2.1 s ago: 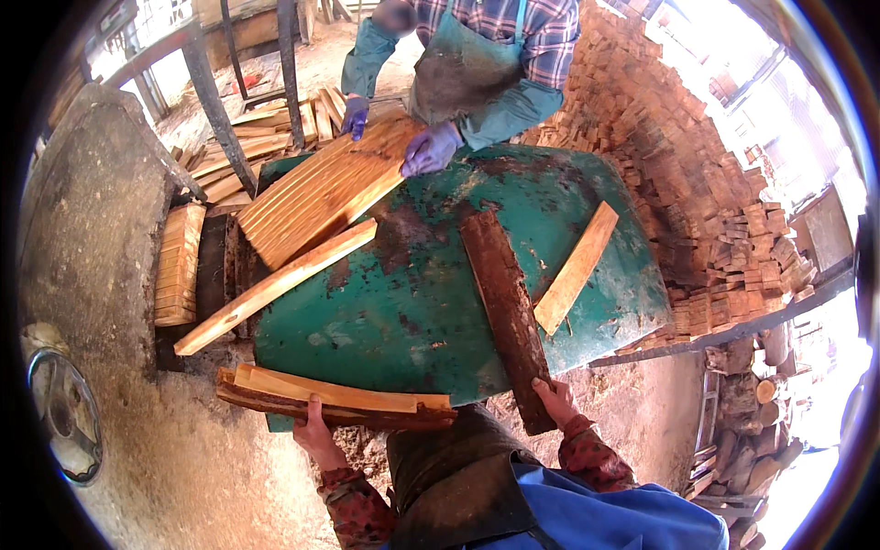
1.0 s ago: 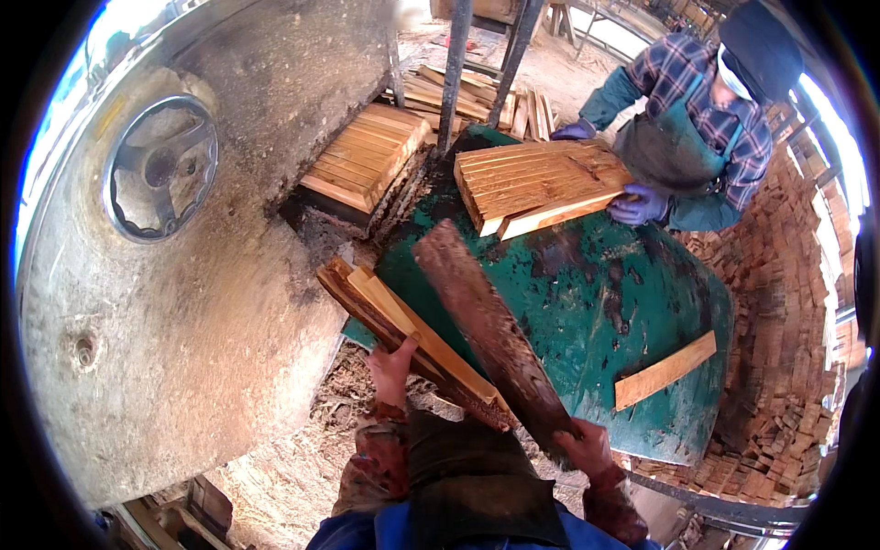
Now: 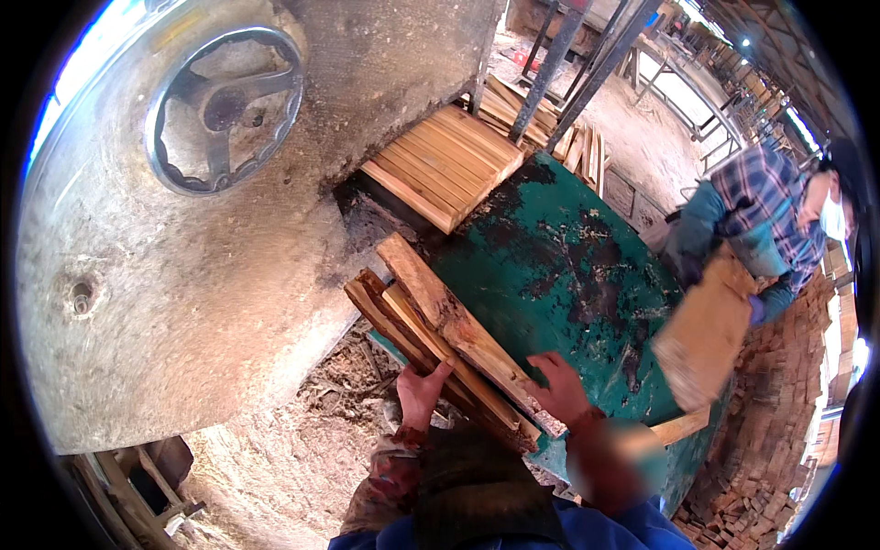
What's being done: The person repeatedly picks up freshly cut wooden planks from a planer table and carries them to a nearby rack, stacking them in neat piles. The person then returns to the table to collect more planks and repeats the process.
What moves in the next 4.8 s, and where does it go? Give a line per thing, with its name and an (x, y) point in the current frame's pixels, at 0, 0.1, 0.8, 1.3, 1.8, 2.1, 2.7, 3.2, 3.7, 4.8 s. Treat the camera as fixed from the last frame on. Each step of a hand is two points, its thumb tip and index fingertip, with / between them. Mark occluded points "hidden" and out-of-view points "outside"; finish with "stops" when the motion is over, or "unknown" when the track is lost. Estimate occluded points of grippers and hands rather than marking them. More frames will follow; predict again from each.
bundle of wooden offcuts: (433, 364) (435, 362) (416, 351) (426, 366) (435, 375) (435, 376) (432, 374) (433, 373) (442, 372) (412, 317)
bark-backed wooden slab: (465, 334) (457, 326) (462, 333) (473, 345) (460, 346) (458, 348) (458, 347) (456, 343) (466, 343) (446, 315)
pale thin wooden plank: (674, 429) (674, 429) (674, 429) (674, 429) (674, 429) (666, 432) (659, 460) (714, 461) (735, 419) (442, 371)
left hand: (448, 361)/(434, 358) (452, 362)/(435, 357) (438, 362)/(423, 356) (429, 352)/(416, 352) (427, 352)/(416, 352) (428, 351)/(413, 352) (424, 348)/(414, 350) (422, 347)/(409, 347) (430, 350)/(417, 347) (416, 356)/(428, 360)
right hand: (522, 385)/(530, 359) (501, 353)/(507, 328) (481, 382)/(499, 352) (479, 375)/(497, 348) (598, 412)/(619, 409) (638, 423)/(655, 439) (645, 465)/(637, 464) (683, 482)/(664, 475) (676, 457)/(660, 447) (472, 383)/(491, 381)

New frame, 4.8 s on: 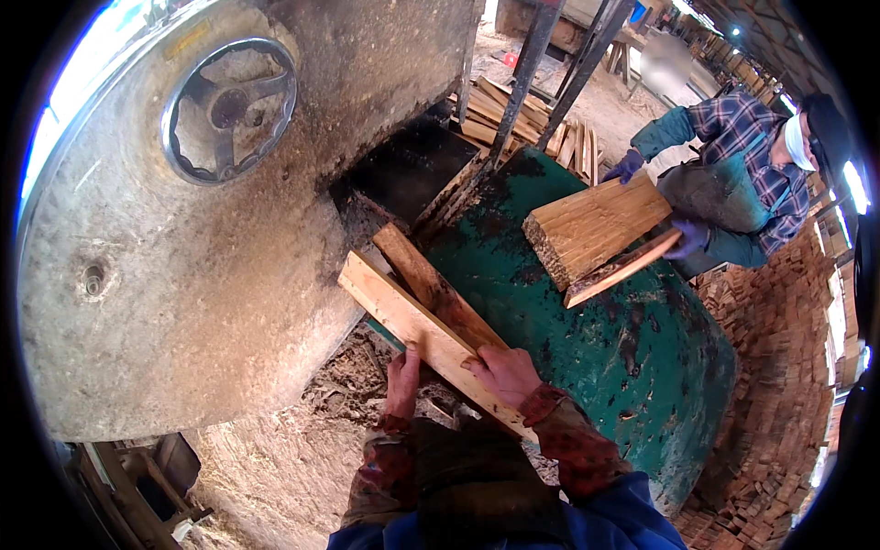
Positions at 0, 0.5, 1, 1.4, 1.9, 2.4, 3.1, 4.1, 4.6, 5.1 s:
bundle of wooden offcuts: (410, 305) (413, 308) (417, 311) (420, 314) hidden hidden hidden hidden hidden (423, 326)
bark-backed wooden slab: (443, 302) (449, 311) (456, 320) (447, 305) (440, 295) (455, 325) stops
dark reddish bark slab: hidden hidden hidden hidden hidden hidden (395, 180) (403, 187) (449, 226) (446, 235)
left hand: (414, 342)/(427, 348) (436, 346)/(431, 353) (430, 347)/(429, 350) (437, 348)/(431, 355) (442, 354)/(437, 354) (448, 366)/(443, 362) (452, 365)/(445, 357) (452, 366)/(445, 359) (451, 364)/(442, 357) (447, 363)/(438, 362)
right hand: (468, 366)/(487, 364) (499, 396)/(501, 380) (484, 399)/(489, 383) (494, 368)/(500, 336) (457, 336)/(465, 299) (451, 272)/(455, 253) (408, 208)/(413, 169) (427, 202)/(437, 195) (526, 286)/(533, 277) (507, 290)/(515, 272)

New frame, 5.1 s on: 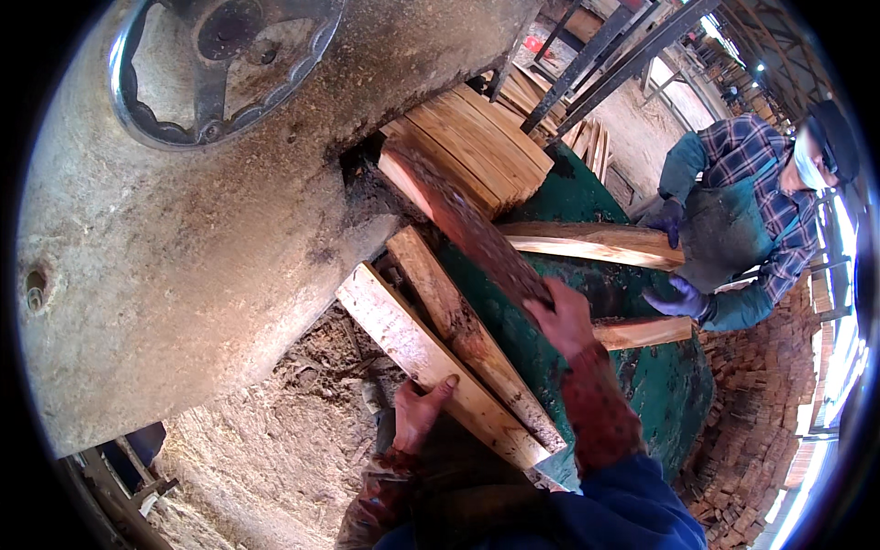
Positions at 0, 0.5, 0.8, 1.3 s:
bark-backed wooden slab: (470, 338) (437, 268) (440, 273) (453, 283)
dark reddish bark slab: (470, 231) (473, 346) (477, 350) (464, 353)
right hand: (529, 303)/(540, 284) (537, 417)/(548, 393) (522, 396)/(534, 358) (482, 407)/(492, 363)

